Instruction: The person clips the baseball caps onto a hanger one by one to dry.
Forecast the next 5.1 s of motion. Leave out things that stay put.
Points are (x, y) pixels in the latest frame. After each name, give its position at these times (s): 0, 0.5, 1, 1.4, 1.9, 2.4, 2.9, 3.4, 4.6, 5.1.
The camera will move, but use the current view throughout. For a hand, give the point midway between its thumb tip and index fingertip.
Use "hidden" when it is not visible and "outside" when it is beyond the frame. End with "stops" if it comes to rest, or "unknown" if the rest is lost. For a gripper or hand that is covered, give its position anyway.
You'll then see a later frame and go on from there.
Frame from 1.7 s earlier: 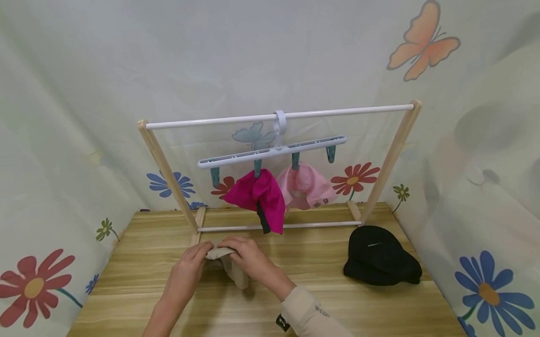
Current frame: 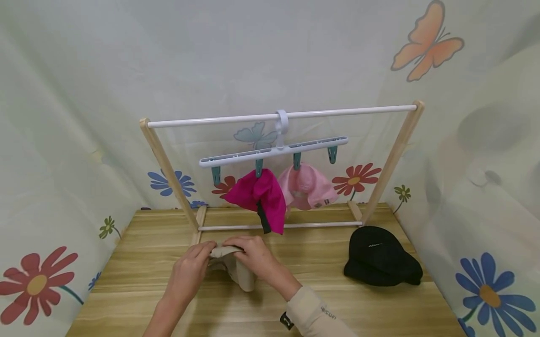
beige baseball cap: (234, 264) (235, 262) (235, 259) (235, 256) (234, 256) (234, 255) (234, 254) (235, 254) (233, 250) (234, 248)
left hand: (218, 246) (220, 243) (223, 238) (223, 234) (223, 231) (224, 231) (224, 232) (224, 231) (225, 223) (229, 223)
right hand: (232, 245) (233, 243) (236, 235) (237, 232) (233, 232) (237, 230) (238, 231) (240, 232) (237, 225) (241, 223)

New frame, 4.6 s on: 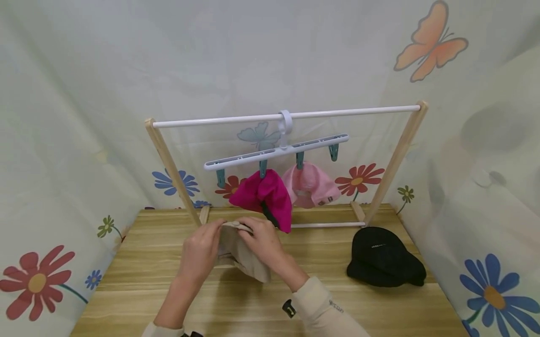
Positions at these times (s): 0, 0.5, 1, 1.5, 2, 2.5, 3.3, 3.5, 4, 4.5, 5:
beige baseball cap: (237, 249) (238, 247) (237, 243) (239, 238) (239, 235) (240, 231) stops
left hand: (229, 223) (233, 222) (230, 218) (233, 213) (234, 209) (234, 206) (235, 202) (228, 196) (223, 173) (230, 170) (232, 170)
right hand: (241, 225) (245, 223) (241, 220) (241, 215) (240, 210) (241, 207) (245, 205) stops

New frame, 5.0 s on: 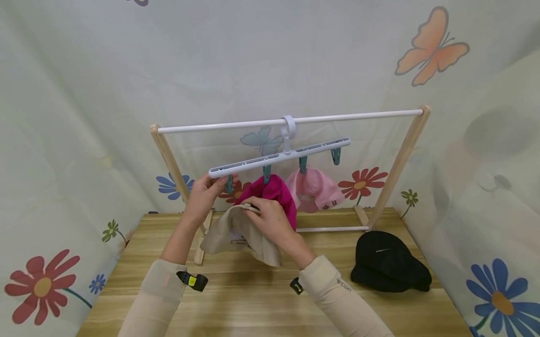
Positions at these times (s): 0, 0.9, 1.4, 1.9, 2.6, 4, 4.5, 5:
left hand: (235, 174) (237, 177) (239, 181) (241, 182) (240, 183) (245, 185) (245, 186) (240, 183)
right hand: (247, 206) (249, 205) (249, 202) (248, 198) (247, 197) (246, 199) (250, 197) (259, 201)

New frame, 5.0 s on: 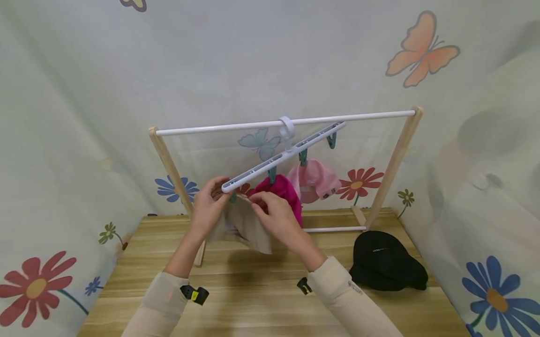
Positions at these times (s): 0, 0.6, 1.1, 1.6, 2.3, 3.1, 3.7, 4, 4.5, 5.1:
beige baseball cap: (240, 223) (235, 205) stops
left hand: (237, 184) (232, 189) (232, 202) (242, 217) (257, 235) (276, 255) (297, 255) (304, 254) (318, 255) (331, 253)
right hand: (256, 202) (260, 214) (263, 227) (268, 236) (274, 251) (302, 256) (323, 256) (338, 258) (360, 259) (387, 263)

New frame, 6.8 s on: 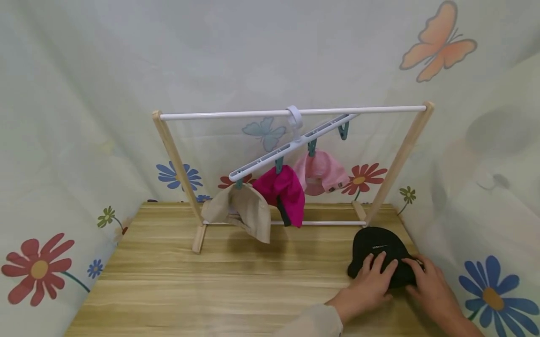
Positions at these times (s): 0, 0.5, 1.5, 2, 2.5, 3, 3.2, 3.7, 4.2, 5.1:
black baseball cap: (381, 256) (380, 255) (379, 254) (382, 255) (384, 255) (389, 258) (391, 258) (396, 260) (395, 258) (395, 252)
left hand: (396, 276) (394, 275) (390, 273) (392, 270) (391, 260) (389, 247) (388, 243) (386, 235) (385, 230) (380, 221)
right hand: (405, 271) (403, 271) (400, 271) (404, 267) (405, 262) (403, 251) (403, 248) (405, 241) (403, 237) (392, 225)

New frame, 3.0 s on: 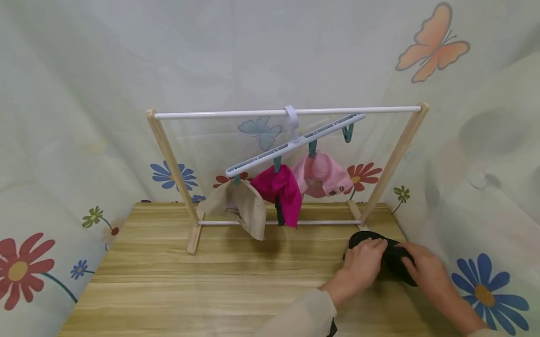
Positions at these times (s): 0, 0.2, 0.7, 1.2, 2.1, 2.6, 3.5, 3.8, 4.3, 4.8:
black baseball cap: (385, 256) (386, 257) (392, 258) (391, 256) (390, 250) (388, 246) (390, 230) (390, 225) (392, 220) (392, 211)
left hand: (384, 246) (383, 242) (382, 234) (380, 228) (376, 220) (373, 216) (377, 201) (377, 197) (378, 192) (380, 182)
right hand: (398, 250) (397, 246) (400, 240) (398, 236) (388, 224) (386, 220) (389, 206) (389, 201) (391, 196) (393, 186)

